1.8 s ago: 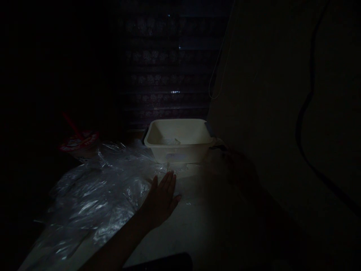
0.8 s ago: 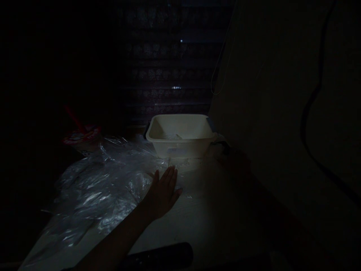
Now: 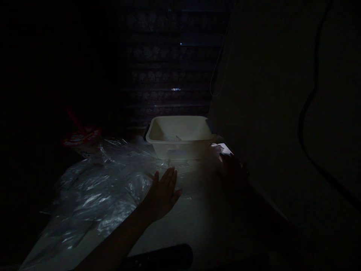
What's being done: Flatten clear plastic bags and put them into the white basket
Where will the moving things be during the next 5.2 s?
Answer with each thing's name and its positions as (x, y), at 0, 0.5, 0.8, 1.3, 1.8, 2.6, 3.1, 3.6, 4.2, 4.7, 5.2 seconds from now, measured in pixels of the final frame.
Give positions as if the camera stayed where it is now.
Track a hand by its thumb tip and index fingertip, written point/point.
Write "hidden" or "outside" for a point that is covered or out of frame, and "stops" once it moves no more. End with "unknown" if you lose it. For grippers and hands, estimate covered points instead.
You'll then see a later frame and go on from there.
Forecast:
small folded clear plastic bag: (186, 183) (185, 183) (183, 183) (183, 182) (186, 182) (183, 185) (180, 189) (178, 182) (177, 179) (177, 181) (178, 182)
left hand: (182, 193)/(178, 174) (181, 193)/(178, 174) (177, 195)/(179, 175) (181, 193)/(178, 174) (181, 193)/(179, 173) (182, 195)/(179, 173) (176, 183)/(174, 189) (172, 176)/(173, 178) (171, 176)/(175, 179) (169, 175)/(172, 178) (166, 181)/(171, 178)
right hand: (216, 167)/(219, 153) (201, 182)/(195, 174) (172, 197)/(172, 175) (185, 192)/(187, 174) (199, 178)/(197, 172) (189, 180)/(188, 180) (185, 174)/(183, 175) (181, 179)/(185, 182) (182, 178)/(187, 183) (183, 176)/(189, 183) (185, 169)/(182, 170)

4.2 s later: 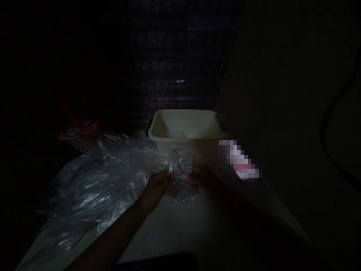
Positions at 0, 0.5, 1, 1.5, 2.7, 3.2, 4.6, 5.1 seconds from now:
small folded clear plastic bag: (182, 179) (181, 182) (182, 183) (183, 181) (181, 181) (182, 181) (182, 180) (184, 186)
left hand: (176, 176)/(179, 179) (174, 175)/(176, 178) (170, 181)/(175, 178) (175, 179)/(178, 176) (181, 188)/(179, 172) (181, 188)/(180, 171) (174, 181)/(174, 170) (176, 190)/(176, 181)
right hand: (187, 178)/(192, 184) (188, 177)/(194, 184) (191, 169)/(187, 170) (194, 174)/(189, 170) (177, 200)/(178, 175) (182, 197)/(184, 175) (193, 181)/(187, 169) (189, 187)/(187, 173)

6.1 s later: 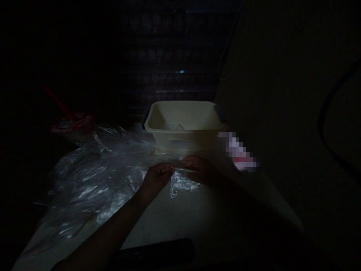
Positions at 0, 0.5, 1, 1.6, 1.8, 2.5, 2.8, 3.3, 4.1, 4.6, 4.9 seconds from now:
small folded clear plastic bag: (184, 180) (182, 179) (183, 183) (182, 181) (180, 178) (179, 177) (182, 173) (183, 170) (183, 168) (183, 170) (185, 175)
left hand: (175, 170)/(177, 169) (176, 174)/(175, 169) (178, 174)/(179, 171) (174, 169)/(174, 173) (171, 167)/(171, 170) (171, 166)/(172, 169) (177, 171)/(176, 177) (177, 170)/(178, 180) (179, 173)/(175, 183) (175, 171)/(175, 182) (174, 175)/(169, 188)
right hand: (188, 176)/(184, 164) (184, 173)/(181, 170) (181, 174)/(182, 176) (184, 172)/(185, 174) (187, 170)/(188, 173) (187, 171)/(186, 173) (189, 166)/(187, 167) (190, 165)/(190, 168) (191, 164)/(195, 169) (193, 160)/(197, 168) (193, 164)/(188, 160)

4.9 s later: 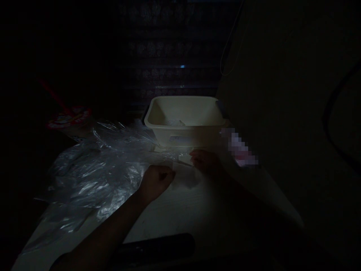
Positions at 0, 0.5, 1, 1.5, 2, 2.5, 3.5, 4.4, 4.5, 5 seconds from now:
small folded clear plastic bag: (185, 172) (183, 173) (180, 178) (180, 177) (184, 177) (184, 176) (171, 99) (170, 122) (171, 123) (162, 124)
left hand: (175, 171)/(169, 185) (179, 184)/(183, 168) (175, 189)/(179, 170) (178, 189)/(179, 170) (178, 188)/(177, 168) (179, 189)/(175, 166) (146, 107)/(145, 106) (148, 118)/(150, 110) stops
right hand: (193, 160)/(188, 156) (187, 177)/(183, 162) unknown

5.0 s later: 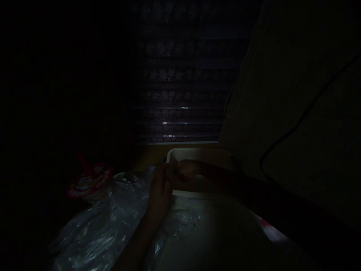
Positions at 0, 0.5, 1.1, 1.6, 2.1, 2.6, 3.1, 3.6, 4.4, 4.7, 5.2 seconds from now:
small folded clear plastic bag: (177, 175) (191, 176) stops
clear plastic bag: (178, 224) (178, 224) (168, 223) (184, 228) (195, 257) outside outside (218, 244) outside outside outside
left hand: (167, 179)/(169, 165) (160, 176)/(162, 164) (163, 242)/(169, 225) (164, 238)/(165, 232) (185, 249)/(181, 241) (172, 234)/(167, 253) (184, 260)/(173, 213) (188, 216)/(183, 213) outside outside outside
right hand: (177, 172)/(177, 176) (187, 154)/(181, 156) (180, 223)/(178, 225) (209, 210)/(201, 209) (217, 247)/(218, 248) (218, 241)/(209, 238) outside (253, 198)/(238, 199) outside outside outside/(215, 260)

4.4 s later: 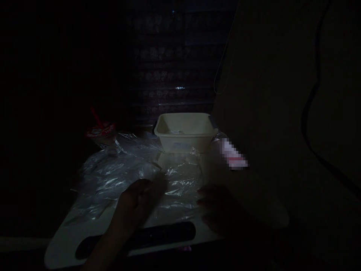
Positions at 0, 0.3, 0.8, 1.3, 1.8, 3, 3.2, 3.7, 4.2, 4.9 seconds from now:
clear plastic bag: (179, 185) (180, 187) (179, 189) (177, 190) (179, 192) (180, 196) (180, 195) (181, 197) (181, 196) (186, 194)
left hand: (154, 193)/(160, 187) (197, 215)/(190, 192) (198, 229)/(197, 202) (203, 251)/(202, 213) (201, 238)/(204, 220) (214, 261)/(215, 240) (214, 263)/(216, 242) (215, 260)/(218, 240) (220, 263)/(220, 239) (221, 250)/(224, 228)
right hand: (206, 216)/(199, 205) (202, 219)/(192, 198) (200, 201)/(192, 179) (196, 197)/(187, 179) (186, 196)/(177, 179) (191, 181)/(185, 174) (189, 172)/(183, 165) (177, 191)/(170, 177) (176, 184)/(169, 178) (177, 200)/(166, 195)

